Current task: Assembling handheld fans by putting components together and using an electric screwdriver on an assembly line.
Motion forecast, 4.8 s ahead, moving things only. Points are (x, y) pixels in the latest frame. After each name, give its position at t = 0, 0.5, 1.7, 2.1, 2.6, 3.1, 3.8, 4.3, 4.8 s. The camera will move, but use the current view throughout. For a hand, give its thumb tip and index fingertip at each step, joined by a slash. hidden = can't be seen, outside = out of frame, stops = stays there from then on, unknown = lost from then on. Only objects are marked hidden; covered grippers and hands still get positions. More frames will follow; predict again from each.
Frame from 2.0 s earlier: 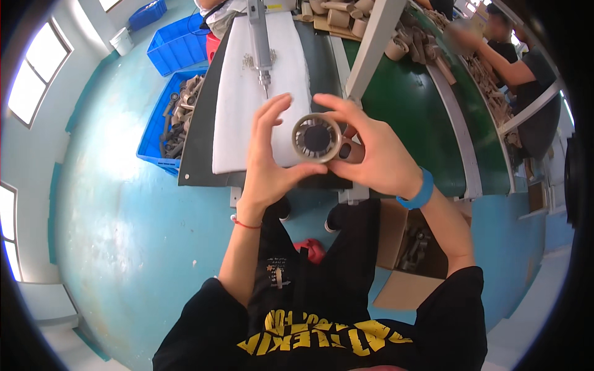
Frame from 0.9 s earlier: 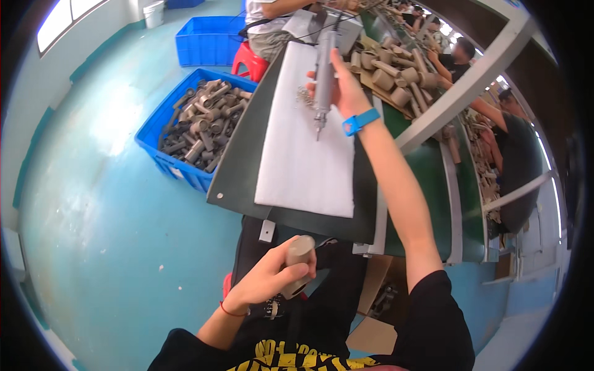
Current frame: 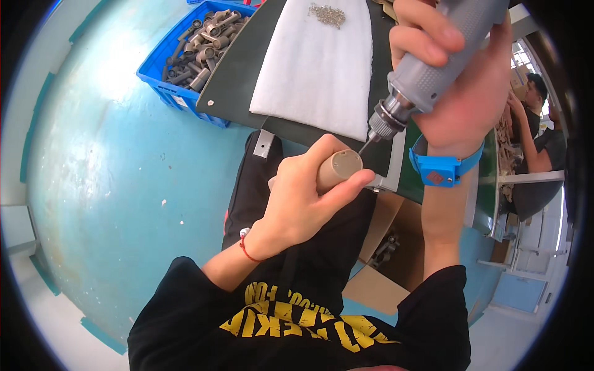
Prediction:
beige handheld fan: (334, 173) (341, 164) (331, 154) (331, 165) (354, 155) (360, 157) (334, 163) (331, 166) (315, 209)
gray electric screwdriver: (444, 51) (454, 57) (422, 20) (454, 26) (450, 42) (460, 46) (426, 27) (386, 12) (375, 3)
beige fan handle cover: hidden hidden (332, 122) (338, 134) hidden hidden (337, 133) (334, 136) (319, 183)
left hand: (370, 180)/(349, 166) (370, 163)/(348, 158) (323, 61)/(352, 89) (341, 80)/(357, 102) (384, 154)/(375, 148) (387, 156)/(375, 149) (341, 79)/(354, 97) (338, 83)/(344, 93) (335, 142)/(333, 127)
right hand: (499, 11)/outside (492, 7)/outside (460, 13)/outside (494, 24)/outside (486, 15)/outside (503, 22)/outside (459, 21)/outside outside outside

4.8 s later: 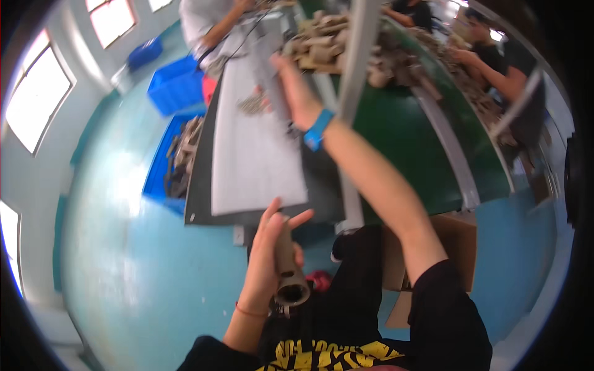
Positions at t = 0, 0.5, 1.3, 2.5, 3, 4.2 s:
beige handheld fan: (289, 271) (282, 266) (333, 243) (322, 272) (314, 269) (296, 268)
gray electric screwdriver: (271, 79) (270, 83) (283, 126) hidden hidden hidden
beige fan handle cover: (284, 250) (275, 245) (355, 216) (360, 253) (366, 260) (405, 257)
small white and red sticker: hidden hidden (322, 236) (318, 261) (325, 258) hidden
left hand: (276, 217)/(284, 201) (261, 210)/(277, 198) (331, 253)/(334, 216) (316, 305)/(316, 259) (313, 295)/(309, 255) (278, 295)/(276, 256)
right hand: (274, 56)/(256, 75) (270, 115)/(273, 99) (359, 208)/(355, 188) (366, 268)/(372, 216) (369, 282)/(385, 231) (407, 275)/(396, 245)

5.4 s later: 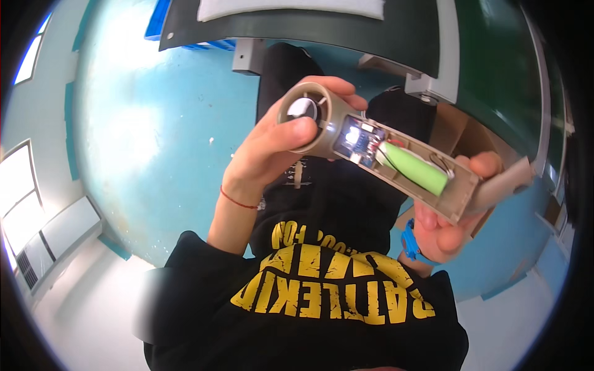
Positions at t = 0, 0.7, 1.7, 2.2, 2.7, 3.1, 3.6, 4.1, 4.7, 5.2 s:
beige handheld fan: (360, 143) (359, 157) (349, 144) (339, 148) (340, 140) (351, 155) (358, 162) (355, 161) (348, 169) (341, 170)
beige fan handle cover: (499, 187) (478, 228) (490, 200) (459, 183) (421, 192) (400, 181) (402, 188) (401, 184) (406, 195) (408, 195)
small white and red sticker: hidden hidden hidden hidden hidden (373, 145) (380, 153) (380, 161) (377, 171) (374, 180)
left hand: (305, 126)/(344, 88) (314, 153)/(346, 85) (344, 144)/(339, 89) (343, 165)/(331, 88) (346, 154)/(326, 80) (365, 175)/(336, 86) (366, 220)/(332, 78) (365, 200)/(338, 103) (364, 197)/(357, 131) (355, 206)/(344, 126)
right hand: (423, 250)/(464, 154) (394, 282)/(450, 222) (459, 210)/(516, 159) (434, 197)/(487, 143) (402, 204)/(431, 164) (386, 190)/(397, 153) (386, 196)/(402, 160) (384, 198)/(402, 164) (395, 175)/(397, 168) (391, 176)/(392, 166)

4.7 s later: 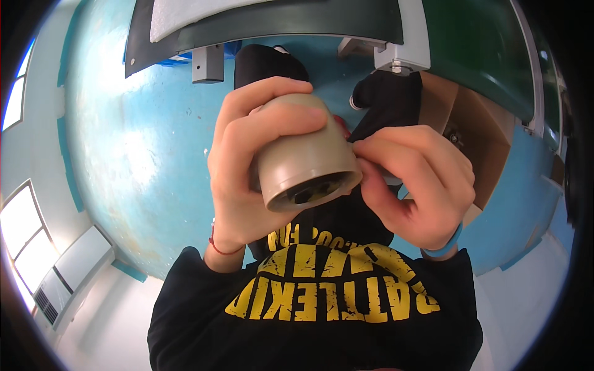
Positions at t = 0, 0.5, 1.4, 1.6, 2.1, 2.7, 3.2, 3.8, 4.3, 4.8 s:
beige handheld fan: (316, 158) (309, 160) (311, 162) (311, 163) (315, 163) (312, 163) (311, 165) (310, 170) (307, 158) (310, 156)
beige fan handle cover: (388, 176) (391, 176) hidden hidden hidden hidden hidden (363, 205) hidden hidden
small white and red sticker: (351, 155) (348, 165) hidden hidden hidden hidden hidden (348, 177) hidden hidden
left hand: (345, 186)/(307, 113) (337, 196)/(294, 110) (344, 185)/(314, 113) (342, 188)/(317, 120) (340, 202)/(323, 115) (342, 196)/(323, 121) (334, 190)/(322, 120) (327, 220)/(316, 112) (326, 182)/(321, 116) (325, 174)/(324, 119)
right hand: (373, 156)/(370, 147) (369, 158)/(365, 147) (376, 168)/(372, 159) (371, 168)/(368, 159) (374, 168)/(369, 157) (352, 179)/(365, 166) (353, 180)/(364, 168) (370, 173)/(361, 162) (364, 167)/(356, 148) (339, 169)/(344, 150)

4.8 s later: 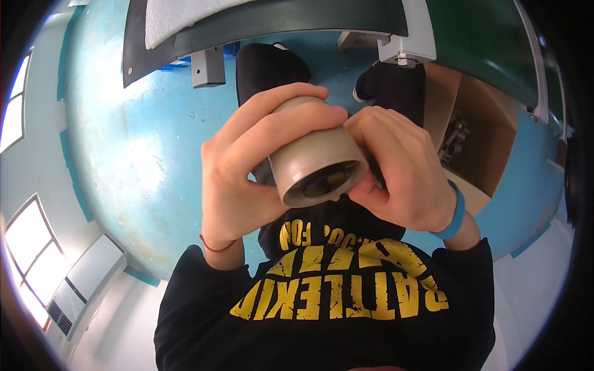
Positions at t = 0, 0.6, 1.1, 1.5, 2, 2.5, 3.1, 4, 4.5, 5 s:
beige handheld fan: (320, 156) (319, 169) (309, 169) (310, 164) (307, 152) (302, 142) (300, 125) (303, 157) (298, 134) (308, 122)
beige fan handle cover: hidden (369, 197) (364, 196) (363, 191) (361, 170) (353, 168) (352, 155) (362, 182) (354, 172) (359, 159)
left hand: (336, 173)/(333, 118) (338, 201)/(321, 129) (322, 212)/(289, 115) (318, 207)/(284, 109) (322, 187)/(262, 105) (338, 188)/(226, 61) (332, 144)/(275, 64) (355, 244)/(198, 94) (334, 183)/(211, 56) (353, 176)/(244, 44)
right hand: (350, 167)/(355, 147) (370, 141)/(355, 143) (363, 112)/(354, 120) (360, 95)/(347, 80) (352, 201)/(348, 144) (348, 187)/(355, 146) (340, 172)/(355, 125) (346, 211)/(371, 174) (351, 198)/(352, 148) (365, 184)/(360, 140)

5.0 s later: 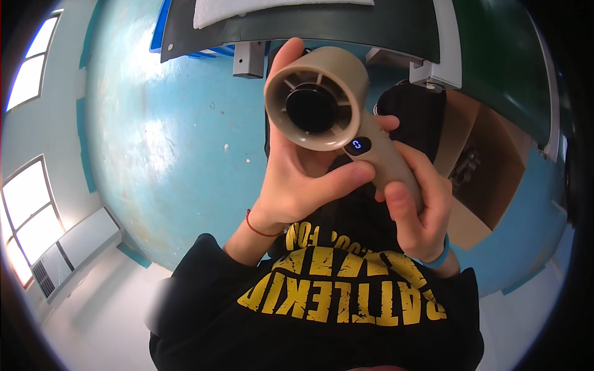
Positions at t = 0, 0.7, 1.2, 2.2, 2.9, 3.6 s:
beige handheld fan: (342, 125) (365, 113) (378, 104) (352, 163) (374, 186) (380, 189)
beige fan handle cover: (382, 167) (389, 162) (388, 144) (399, 187) (385, 188) (397, 156)
left hand: (377, 180)/(291, 42) (383, 160)/(393, 111) (401, 145)/(400, 110) (268, 179)/(300, 83) (367, 217)/(398, 192) (397, 122)/(426, 165)
right hand: (383, 192)/(384, 151) (407, 184)/(379, 151) (402, 175)/(386, 142) (395, 208)/(401, 174) (381, 242)/(377, 175) (420, 87)/(386, 121)

